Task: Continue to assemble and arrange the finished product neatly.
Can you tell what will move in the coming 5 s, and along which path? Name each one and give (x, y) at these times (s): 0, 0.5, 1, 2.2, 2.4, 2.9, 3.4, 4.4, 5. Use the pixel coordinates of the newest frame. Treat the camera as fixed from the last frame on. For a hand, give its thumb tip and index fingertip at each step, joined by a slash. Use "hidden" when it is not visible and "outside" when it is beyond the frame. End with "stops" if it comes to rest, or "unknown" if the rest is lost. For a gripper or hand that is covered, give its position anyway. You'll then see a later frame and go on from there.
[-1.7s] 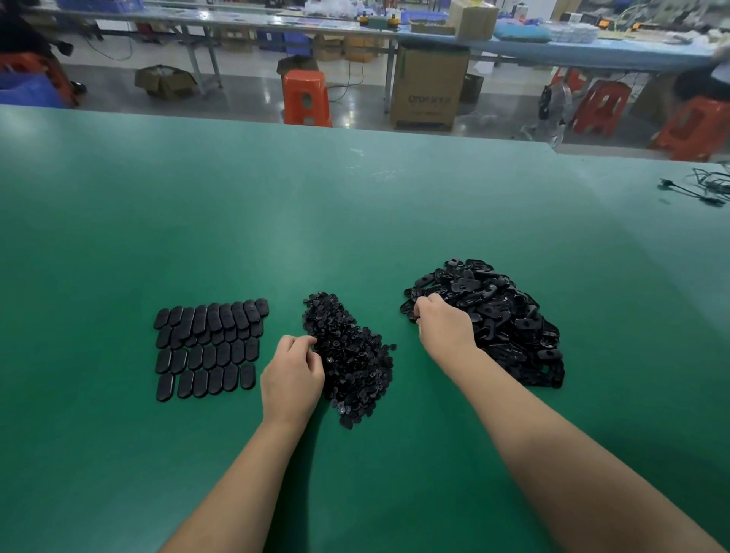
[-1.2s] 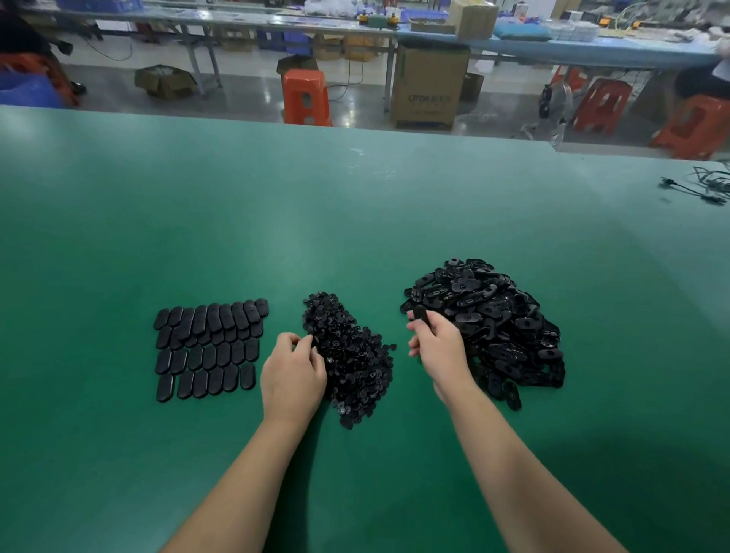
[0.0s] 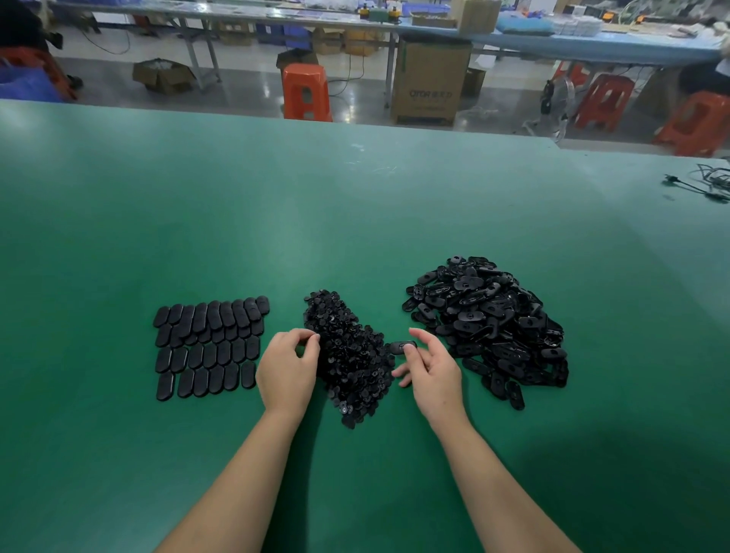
small black plastic button: (318, 337) (357, 329) (366, 329) (397, 343) (395, 343) hidden hidden hidden hidden
left hand: (312, 334)/(316, 337) (356, 335)/(356, 331) (364, 337)/(362, 327) (392, 347)/(398, 343) (390, 344)/(394, 339) (391, 346)/(399, 344) (405, 343)/(401, 344) (399, 343)/(400, 348) (399, 344)/(403, 339)

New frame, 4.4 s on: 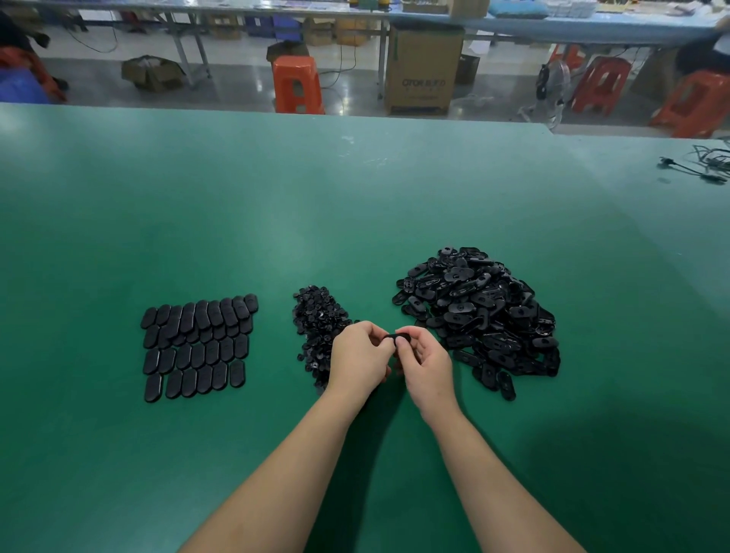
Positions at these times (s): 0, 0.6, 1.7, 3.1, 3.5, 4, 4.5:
black oval plastic shell: (397, 337) (401, 337) (151, 329) (159, 323) stops
left hand: (387, 337)/(388, 342) (387, 338)/(392, 333) (151, 330)/(139, 336) (291, 351)/(295, 331) (291, 354)/(293, 332) (295, 358)/(301, 335) (293, 356)/(300, 338)
right hand: (398, 341)/(394, 337) (400, 337)/(399, 338) (403, 340)/(391, 342) (402, 344)/(407, 324) (408, 341)/(409, 321) (420, 322)/(418, 318) (423, 310)/(421, 297)

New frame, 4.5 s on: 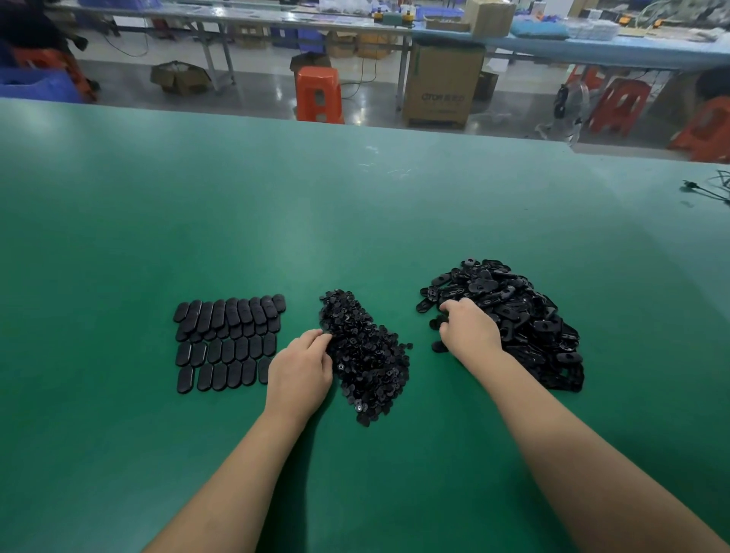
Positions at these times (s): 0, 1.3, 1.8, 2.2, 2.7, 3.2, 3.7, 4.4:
small black plastic button: hidden hidden (327, 334) (346, 326) (349, 323) (372, 321) (387, 326) (416, 340)
left hand: (319, 357)/(327, 340) (322, 341)/(324, 338) (320, 333)/(321, 336) (338, 330)/(342, 331) (349, 333)/(348, 322) (368, 327)/(370, 320) (385, 331)/(386, 324) (409, 340)/(417, 338)
right hand: (447, 319)/(445, 307) (422, 354)/(421, 348) (433, 356)/(433, 326) (427, 349)/(426, 341) (431, 352)/(435, 329) (442, 347)/(438, 340) stops

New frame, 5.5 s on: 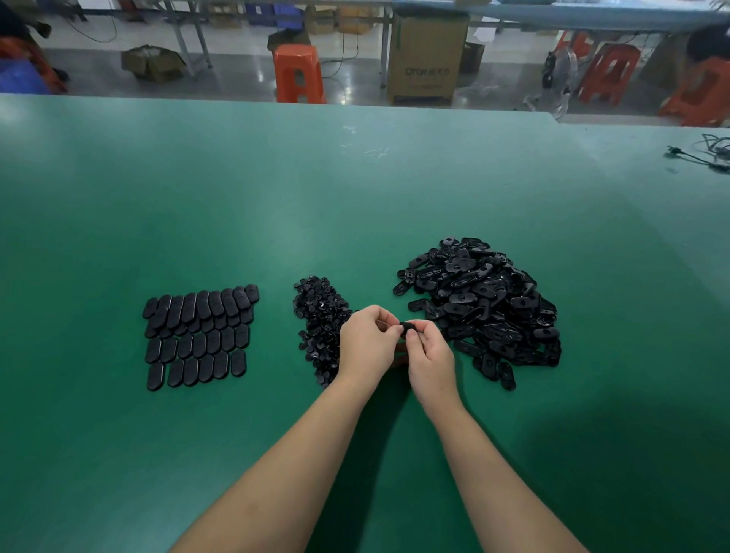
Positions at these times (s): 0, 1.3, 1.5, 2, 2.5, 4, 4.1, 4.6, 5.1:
black oval plastic shell: (408, 328) (414, 326) (415, 326) (414, 326) (402, 326) (231, 327) stops
left hand: (396, 326)/(398, 328) (405, 328)/(401, 333) (404, 327)/(401, 332) (403, 330)/(404, 329) (394, 329)/(390, 322) (292, 345)/(295, 331) (295, 346)/(299, 335) (300, 335)/(300, 341) (297, 341)/(300, 341)
right hand: (410, 332)/(401, 331) (413, 329)/(407, 322) (412, 329)/(408, 322) (414, 328)/(410, 324) (414, 326)/(406, 319) (404, 334)/(395, 330) (404, 330)/(396, 325) (427, 303)/(437, 298) (421, 291)/(418, 287)

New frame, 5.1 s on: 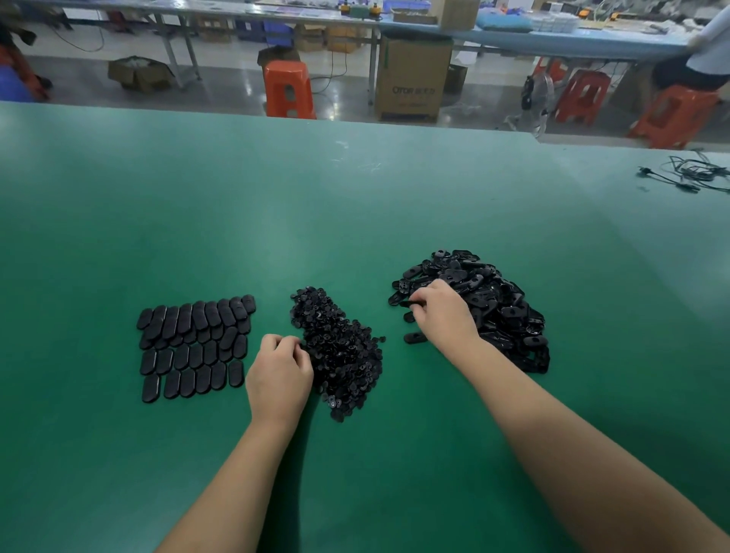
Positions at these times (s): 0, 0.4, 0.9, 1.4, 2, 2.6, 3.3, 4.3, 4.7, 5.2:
black oval plastic shell: (413, 302) (393, 322) (393, 339) (397, 337) (397, 337) (401, 335) (406, 329) (396, 333) (398, 335) (403, 335)
small black plastic button: hidden hidden hidden hidden (297, 342) (323, 329) (402, 325) hidden hidden hidden
left hand: (294, 351)/(297, 351) (295, 349)/(298, 350) (292, 349)/(294, 347) (295, 347)/(298, 346) (293, 348)/(296, 341) (314, 335)/(324, 326) (394, 327)/(400, 326) (382, 336)/(389, 335) (386, 335)/(390, 334) (395, 337)/(395, 336)
right hand: (416, 301)/(412, 297) (401, 318)/(386, 317) (392, 343)/(398, 319) (398, 338)/(402, 331) (407, 335)/(400, 331) (412, 335)/(400, 333) (398, 336)/(398, 349) (400, 341)/(387, 331) (400, 342)/(386, 331) (405, 338)/(398, 335)

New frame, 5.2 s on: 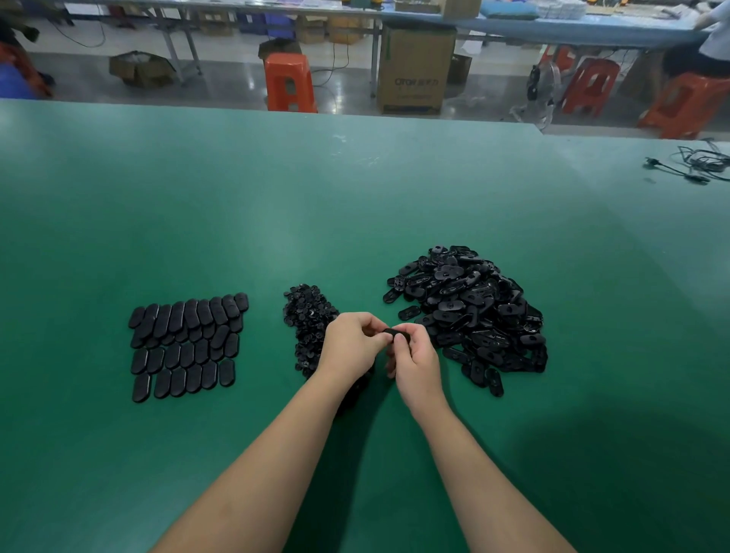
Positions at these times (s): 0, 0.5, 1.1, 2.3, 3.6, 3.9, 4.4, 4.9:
black oval plastic shell: (396, 334) (395, 336) (396, 337) (199, 334) stops
small black plastic button: hidden hidden hidden hidden hidden hidden (300, 337) (322, 324)
left hand: (388, 336)/(388, 335) (386, 340)/(384, 343) (383, 342)/(387, 339) (206, 326)/(200, 328) (297, 342)/(297, 344) (301, 339)/(299, 343) (292, 339)/(295, 335) (316, 329)/(323, 322)
right hand: (398, 337)/(392, 334) (396, 340)/(387, 337) (397, 338)/(390, 336) (390, 337)/(381, 336) (397, 346)/(403, 335) (395, 343)/(400, 339) (389, 349)/(390, 333) (390, 342)/(396, 338)

